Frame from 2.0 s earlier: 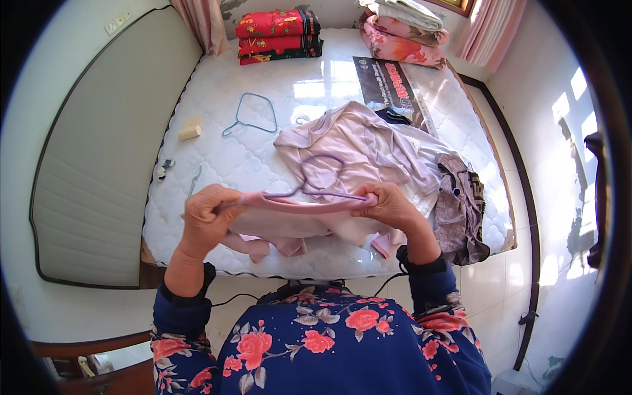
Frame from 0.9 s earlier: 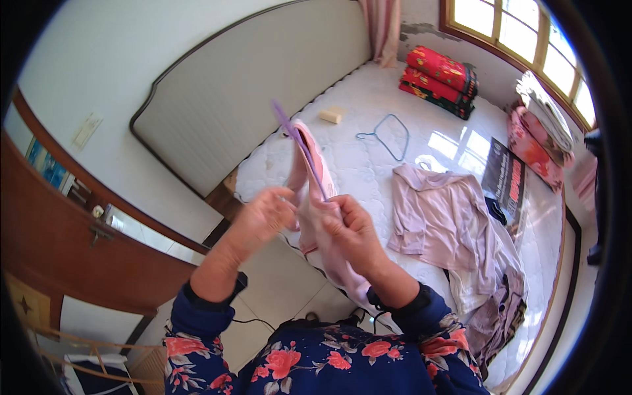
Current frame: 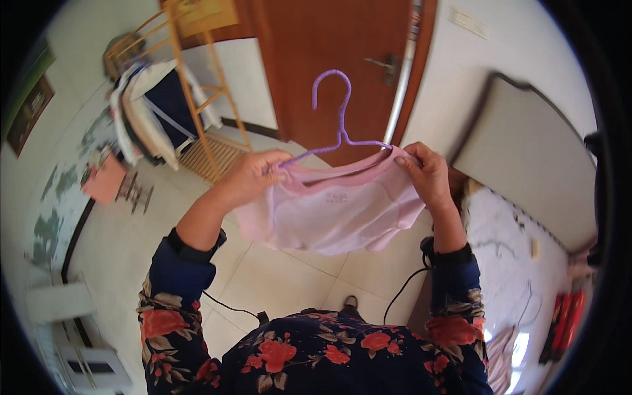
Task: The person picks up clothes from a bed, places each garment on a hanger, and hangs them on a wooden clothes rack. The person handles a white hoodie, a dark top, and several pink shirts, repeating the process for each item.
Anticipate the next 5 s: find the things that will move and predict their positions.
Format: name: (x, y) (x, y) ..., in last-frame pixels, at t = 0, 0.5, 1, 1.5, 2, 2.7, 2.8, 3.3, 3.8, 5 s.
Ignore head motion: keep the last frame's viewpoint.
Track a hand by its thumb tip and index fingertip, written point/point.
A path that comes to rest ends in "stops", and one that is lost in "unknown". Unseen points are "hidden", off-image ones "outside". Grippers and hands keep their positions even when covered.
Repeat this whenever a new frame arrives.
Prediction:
pink shirt with darker collar: (331, 212) (275, 174) (226, 200) (183, 192) (147, 179) (137, 150) (143, 145) (182, 116) (178, 104) (162, 100)
purple hanger: (342, 138) (263, 92) (212, 113) (143, 129) (131, 127) (128, 113) (135, 107) (170, 72) (161, 58) (157, 67)
left hand: (282, 180)/(288, 161) (189, 165)/(184, 156) (134, 198)/(144, 207) (116, 189)/(113, 187) (97, 160)/(97, 158) (112, 137)/(114, 138) (119, 130)/(121, 132) (152, 90)/(155, 91) (145, 81)/(148, 81) (145, 121)/(146, 121)
right hand: (400, 158)/(405, 155) (314, 102)/(318, 102) (251, 113)/(250, 113) (178, 122)/(179, 122) (165, 129)/(165, 129) (145, 110)/(143, 108) (152, 103)/(150, 102) (187, 73)/(187, 71) (178, 57)/(178, 54) (167, 102)/(168, 99)

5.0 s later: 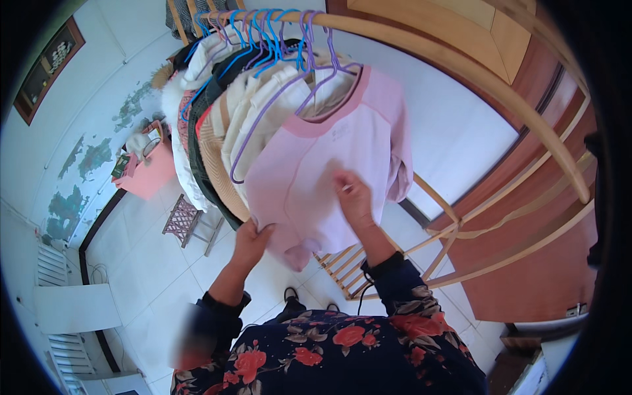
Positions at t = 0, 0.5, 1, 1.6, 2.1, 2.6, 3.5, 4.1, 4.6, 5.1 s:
pink shirt with darker collar: (321, 173) (300, 185) (305, 186) (315, 185) (308, 187) (318, 174) hidden hidden hidden hidden
left hand: (270, 226)/(268, 217) (228, 225)/(221, 214) (229, 245)/(234, 228) (254, 250)/(245, 231) (227, 268)/(230, 257) (274, 261)/(270, 250) (475, 394)/(476, 392) unknown
right hand: (335, 183)/(336, 175) (376, 100)/(379, 94) (385, 153)/(391, 151) (395, 152)/(401, 138) (381, 328)/(383, 320) outside outside unknown

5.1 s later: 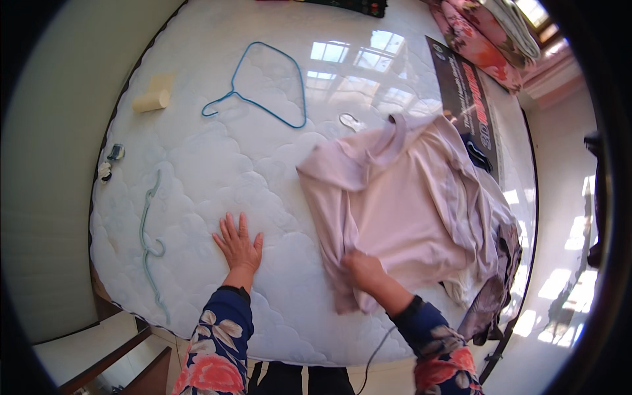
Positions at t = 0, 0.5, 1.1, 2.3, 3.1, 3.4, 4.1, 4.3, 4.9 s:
pale lilac shirt: (395, 207) (387, 210) (387, 210) (383, 246) (350, 301) (342, 314) (352, 351) (377, 332) (401, 356)
blue hanger: (259, 89) (267, 95) (482, 172) (415, 313) (389, 251) (397, 264) (378, 322) (360, 342) (548, 359)
left hand: (259, 236)/(241, 215) (265, 244)/(247, 223) (266, 231)/(244, 213) (300, 251)/(279, 239) (328, 361)/(326, 353) (309, 350)/(302, 337) outside/(329, 394) outside (351, 394)/outside
right hand: (353, 274)/(351, 267) (292, 152)/(298, 138) (471, 277)/(455, 295) (439, 292)/(433, 295) (368, 272)/(368, 257) (383, 282)/(383, 274) (351, 332)/(373, 299) (327, 356)/(337, 332) (515, 362)/(528, 356)

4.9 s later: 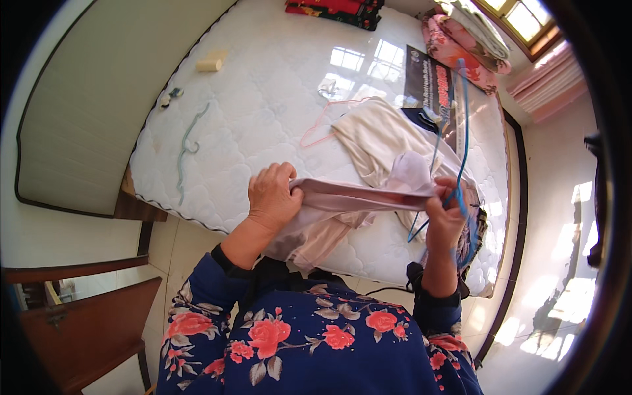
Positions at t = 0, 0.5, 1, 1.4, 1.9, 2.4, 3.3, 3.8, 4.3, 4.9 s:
pale lilac shirt: (341, 209) (379, 228) (375, 231) (362, 231) (370, 239) (378, 248) (378, 261) (400, 256) (418, 246) (411, 239)
blue hanger: (456, 178) (420, 215) (417, 202) (418, 220) (419, 252) (419, 233) (415, 235) (422, 202) (411, 147) (356, 173)
left hand: (293, 186)/(290, 181) (321, 190)/(328, 185) (327, 218)/(330, 211) (316, 194)/(320, 194) (323, 198)/(318, 199) (347, 211)/(339, 209) (372, 230)/(371, 225) (388, 207)/(382, 207) (375, 171)/(377, 175) (332, 196)/(328, 190)
right hand: (431, 197)/(437, 183) (406, 237)/(406, 230) (415, 225)/(415, 216) (435, 233)/(435, 234) (433, 260)/(430, 256) (441, 232)/(436, 234) (443, 229)/(437, 230) (407, 198)/(406, 187) (379, 243)/(396, 219) (399, 232)/(402, 229)

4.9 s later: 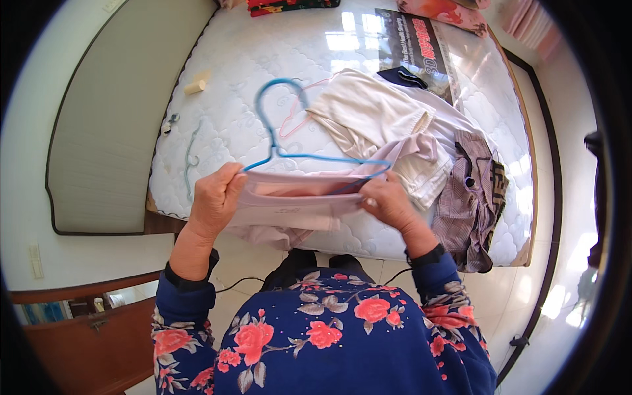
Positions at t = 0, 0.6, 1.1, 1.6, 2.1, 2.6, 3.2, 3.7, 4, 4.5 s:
pale lilac shirt: (301, 202) (299, 186) (313, 156) (256, 188) (194, 231) (186, 255) (194, 352) (203, 394) outside outside
blue hanger: (278, 150) (273, 113) (299, 24) (265, 71) (116, 163) (87, 231) (118, 354) outside outside outside
left hand: (241, 176)/(240, 172) (235, 149)/(240, 149) (262, 194)/(257, 171) (187, 178)/(183, 162) (130, 190)/(130, 188) (94, 273)/(95, 266) (134, 373)/(135, 370) outside outside outside
right hand: (365, 201)/(367, 197) (375, 126)/(386, 84) (430, 70)/(424, 57) (429, 123)/(426, 111) (273, 185)/(274, 152) (267, 198)/(265, 191) (211, 280)/(215, 279) (165, 376)/(150, 358) outside outside

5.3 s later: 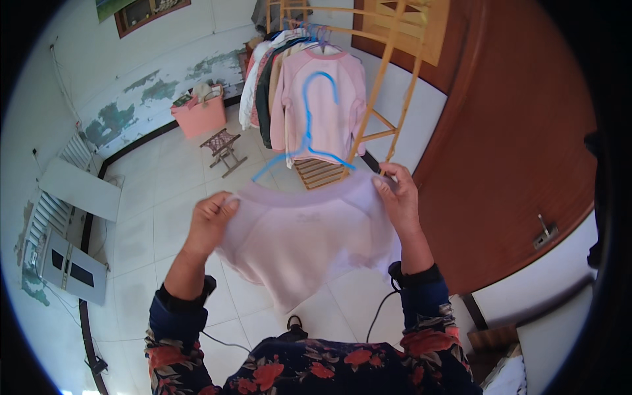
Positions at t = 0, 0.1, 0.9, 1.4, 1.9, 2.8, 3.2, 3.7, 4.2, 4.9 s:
pale lilac shirt: (301, 237) (280, 213) (298, 103) (340, 101) (334, 105) (337, 110) (337, 110) hidden hidden hidden
blue hanger: (307, 148) (262, 114) (308, 39) (333, 40) (330, 47) (331, 45) hidden hidden hidden hidden
left hand: (237, 202)/(242, 205) (215, 173)/(222, 175) (272, 75)/(274, 77) (313, 63)/(316, 66) (314, 72)/(313, 76) (319, 108)/(322, 103) (350, 227)/(357, 230) (408, 303)/(415, 308) outside outside
right hand: (378, 180)/(384, 169) (370, 169)/(376, 160) (341, 186)/(340, 184) (376, 177)/(377, 176) (369, 171)/(370, 170) (345, 253)/(349, 256) (296, 352)/(297, 356) (292, 392)/outside outside outside

